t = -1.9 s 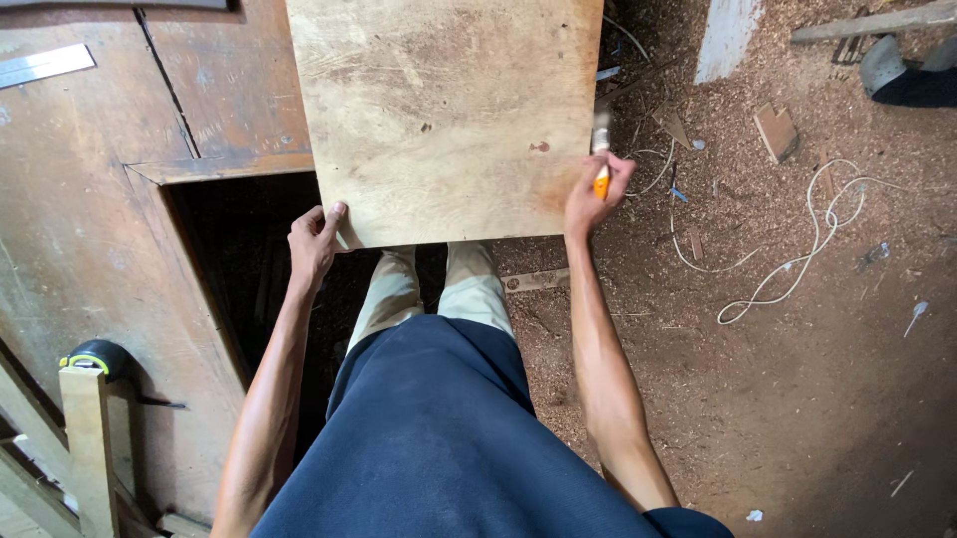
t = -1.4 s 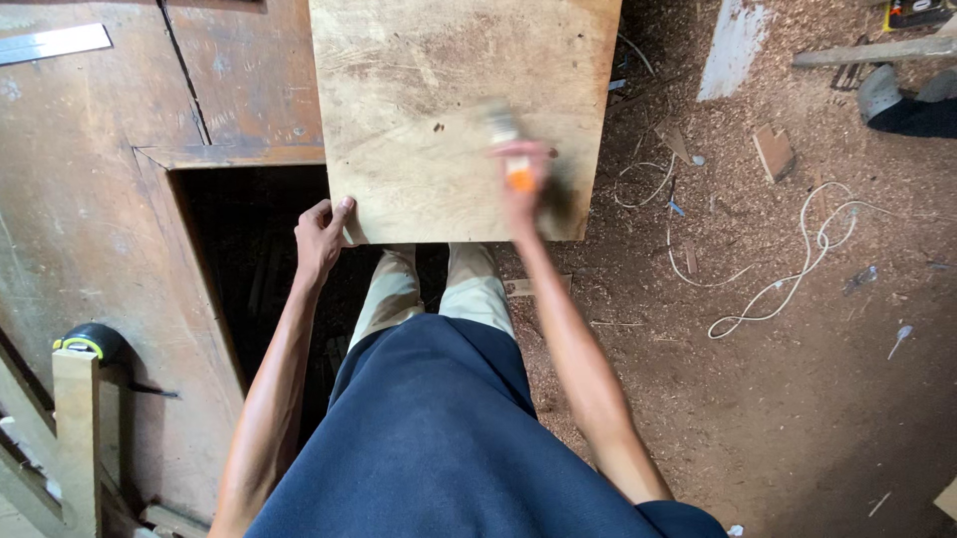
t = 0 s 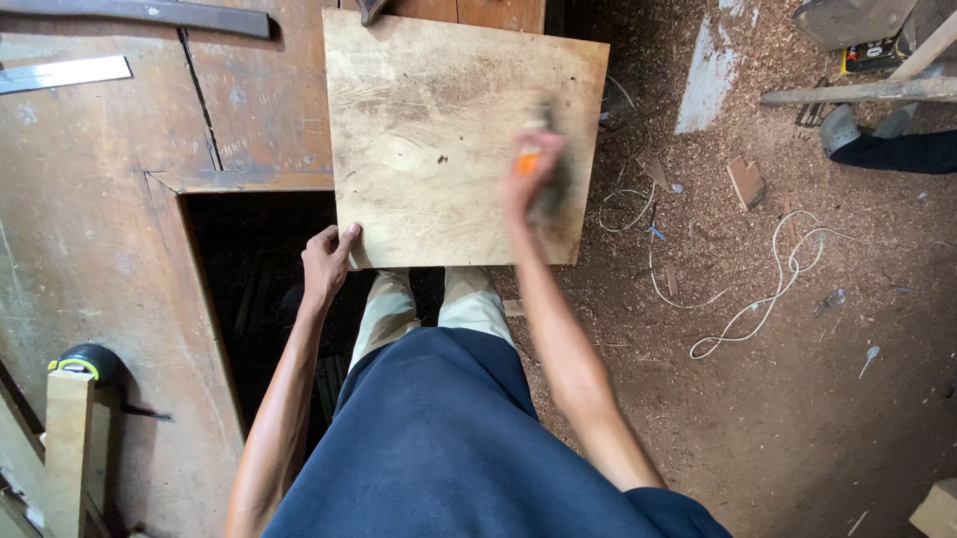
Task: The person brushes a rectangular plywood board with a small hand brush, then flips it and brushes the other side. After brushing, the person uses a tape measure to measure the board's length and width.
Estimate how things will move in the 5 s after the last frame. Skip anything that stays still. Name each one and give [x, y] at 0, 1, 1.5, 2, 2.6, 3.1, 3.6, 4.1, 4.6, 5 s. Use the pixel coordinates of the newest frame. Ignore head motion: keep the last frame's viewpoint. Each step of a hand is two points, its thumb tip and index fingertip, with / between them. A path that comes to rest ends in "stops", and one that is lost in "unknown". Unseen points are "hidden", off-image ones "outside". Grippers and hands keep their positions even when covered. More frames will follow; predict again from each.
small brush with orange and white handle: [534, 139] [598, 131] [605, 120] [590, 115] [591, 105] [623, 117] [552, 162] [616, 144] [554, 135] [625, 138]
left hand: [356, 226]/[352, 244] [359, 231]/[356, 243] [358, 231]/[355, 241] [363, 231]/[358, 246] [368, 226]/[363, 240] [371, 222]/[367, 234] [374, 215]/[370, 229] stops
right hand: [516, 141]/[525, 139] [561, 128]/[565, 124] [588, 117]/[594, 119] [574, 116]/[581, 115] [577, 104]/[585, 104] [608, 121]/[612, 125] [573, 161]/[580, 157] [589, 140]/[591, 141] [547, 136]/[550, 134] [602, 136]/[606, 138]

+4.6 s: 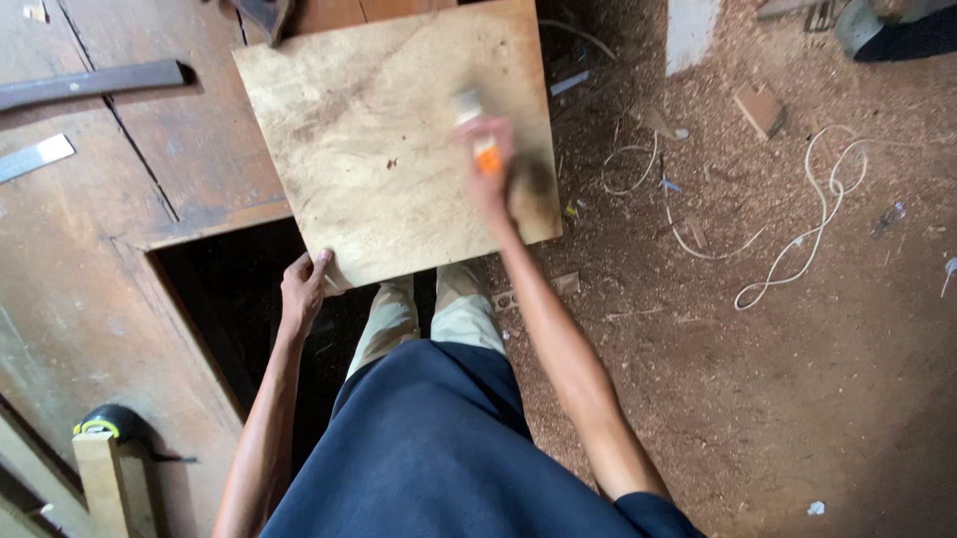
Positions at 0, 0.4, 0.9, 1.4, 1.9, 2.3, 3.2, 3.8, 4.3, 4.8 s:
rectangular plywood board: [411, 145] [413, 145] [414, 143] [403, 135] [416, 132] [424, 121] [432, 106] [436, 107] [436, 118] [437, 119]
small brush with orange and white handle: [478, 131] [564, 113] [564, 149] [541, 155] [528, 193] [560, 206] [550, 235] [521, 243] [441, 290] [460, 211]
left hand: [326, 248]/[331, 256] [326, 248]/[330, 258] [328, 244]/[331, 256] [323, 244]/[327, 254] [330, 237]/[335, 246] [343, 227]/[346, 235] [350, 212]/[358, 220] [353, 213]/[360, 222] [339, 220]/[354, 233] [287, 224]/[353, 233]
right hand: [472, 134]/[475, 132] [538, 117]/[542, 117] [538, 155]/[542, 155] [526, 161]/[533, 162] [526, 196]/[532, 196] [554, 206]/[557, 210] [567, 232]/[570, 231] [515, 247]/[520, 245] [456, 286]/[460, 281] [440, 226]/[446, 216]

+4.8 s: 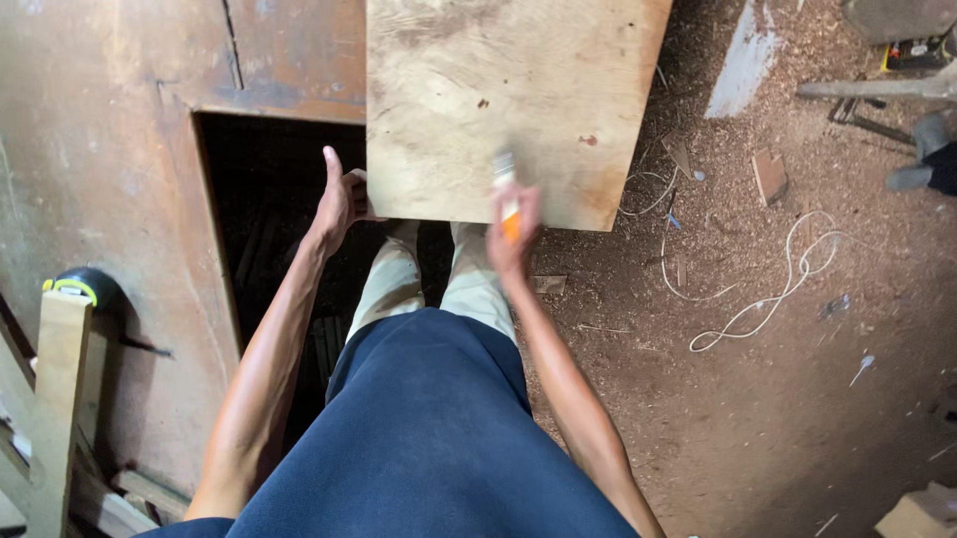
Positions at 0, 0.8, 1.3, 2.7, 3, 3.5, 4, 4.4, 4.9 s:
rectangular plywood board: [508, 97] [475, 64] [481, 37] [484, 49] [484, 40] [487, 33] [477, 32] [480, 32] [480, 22]
small brush with orange and white handle: [507, 194] [522, 114] [498, 89] [488, 34] [387, 119] [419, 78] outside [361, 86] [378, 74]
left hand: [324, 152]/[382, 183] [365, 196]/[375, 197] [375, 176]/[376, 169] [390, 176]/[389, 169] [392, 175]/[391, 169] [401, 189]/[399, 182] stops
right hand: [483, 203]/[491, 195] [500, 117]/[508, 118] [471, 108]/[475, 107] [469, 49]/[473, 49] [400, 117]/[399, 114] [414, 84]/[419, 79] outside [370, 96]/[367, 89] [386, 86]/[391, 78]

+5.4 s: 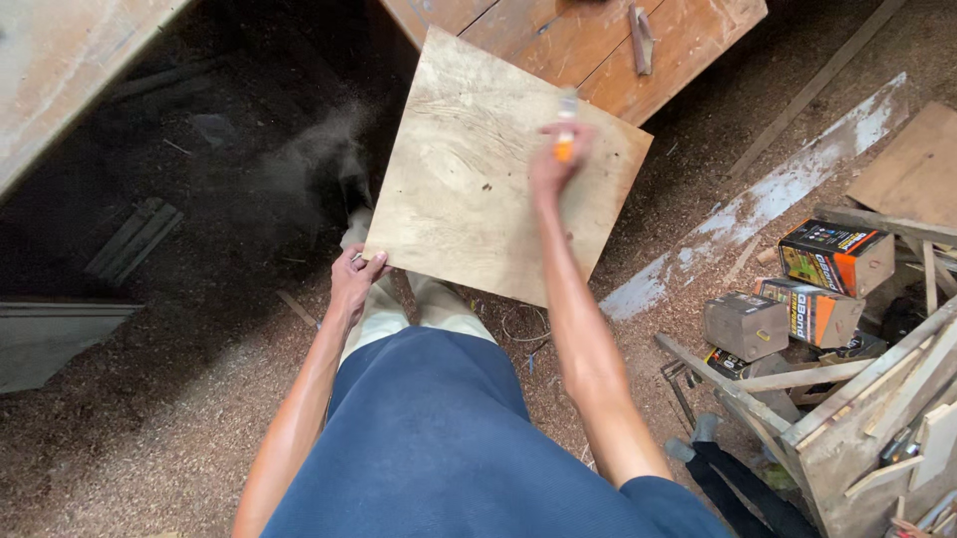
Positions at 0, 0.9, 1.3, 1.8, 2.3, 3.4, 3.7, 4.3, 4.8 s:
small brush with orange and white handle: [565, 126] [466, 148] [405, 141] [392, 137] [397, 112] [489, 157] [470, 172] [489, 153] [569, 152]
left hand: [381, 256]/[378, 249] [388, 240]/[381, 241] [395, 207]/[383, 215] [387, 220]/[379, 224] [384, 225]/[379, 229] [385, 225]/[379, 229] [388, 220]/[384, 221] [386, 211]/[379, 223] [385, 214]/[376, 228]
right hand: [546, 136]/[550, 132] [458, 146]/[461, 146] [423, 139]/[420, 135] [412, 127]/[413, 125] [411, 112]/[412, 113] [473, 162]/[473, 162] [474, 174]/[473, 172] [482, 156]/[485, 155] [545, 156]/[545, 154]

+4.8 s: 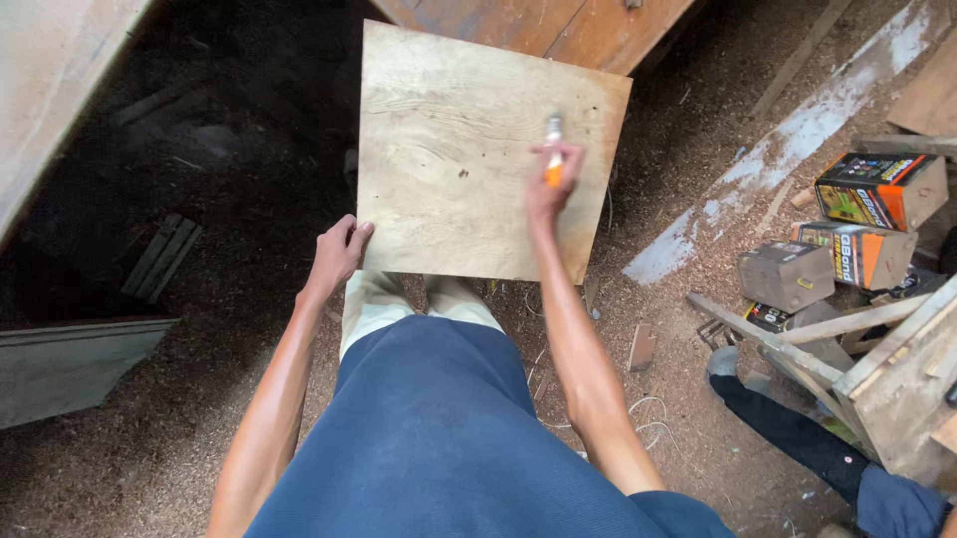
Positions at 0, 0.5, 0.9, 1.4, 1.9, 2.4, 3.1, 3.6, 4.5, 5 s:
rectangular plywood board: [487, 157] [497, 161] [490, 171] [492, 171] [494, 176] [499, 179] [496, 171] [480, 147] [488, 131] [488, 131]
small brush with orange and white handle: [555, 149] [524, 127] [487, 143] [533, 129] [541, 119] [488, 109] [413, 102] [446, 149] [437, 175] [501, 178]
left hand: [367, 224]/[361, 238] [372, 227]/[367, 237] [370, 230]/[365, 241] [371, 233]/[366, 237] [378, 246]/[375, 244] [381, 249]/[377, 252] [374, 237]/[371, 239] [331, 179]/[339, 197] [342, 146]/[343, 160] [342, 145]/[339, 146]
right hand: [530, 155]/[530, 153] [499, 136]/[502, 133] [472, 146]/[475, 146] [507, 128]/[509, 129] [511, 124]/[513, 124] [461, 117]/[460, 121] [411, 109]/[415, 112] [436, 167]/[436, 167] [427, 182]/[428, 180] [488, 187]/[493, 183]

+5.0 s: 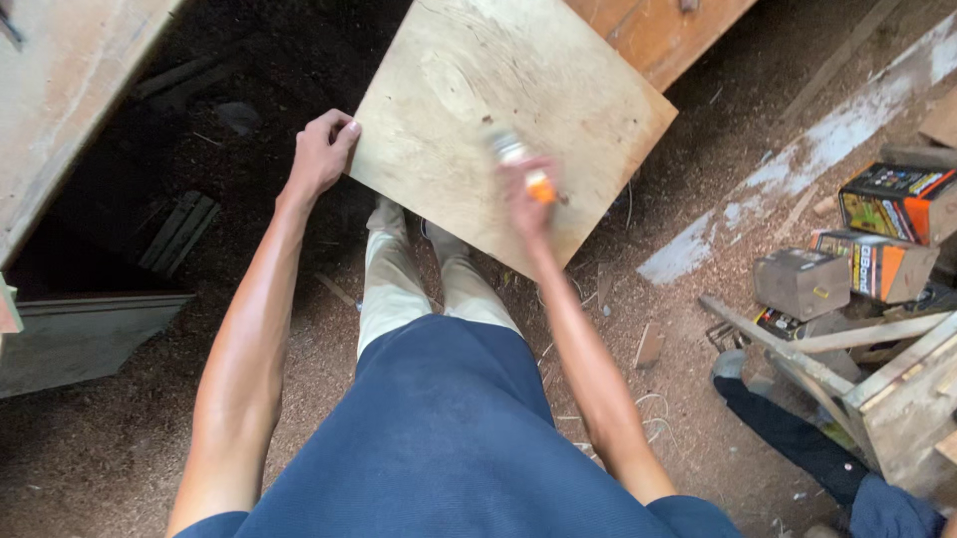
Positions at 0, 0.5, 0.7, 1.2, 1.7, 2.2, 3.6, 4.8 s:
rectangular plywood board: [510, 115] [516, 113] [515, 114] [514, 111] [502, 101] [506, 115] [573, 37] [207, 67]
small brush with orange and white handle: [522, 166] [533, 187] [503, 207] [477, 238] [545, 231] [516, 221] [605, 172] [597, 172]
left hand: [356, 128]/[353, 129] [358, 128]/[354, 131] [357, 125]/[353, 127] [355, 116]/[351, 119] [345, 113]/[340, 115] [389, 128]/[375, 140] outside [122, 251]/[150, 311]
right hand: [507, 175]/[513, 171] [536, 190]/[529, 185] [496, 217]/[503, 215] [492, 232]/[496, 233] [533, 233]/[537, 232] [514, 218]/[516, 223] [610, 168]/[609, 175] [621, 163]/[598, 154]

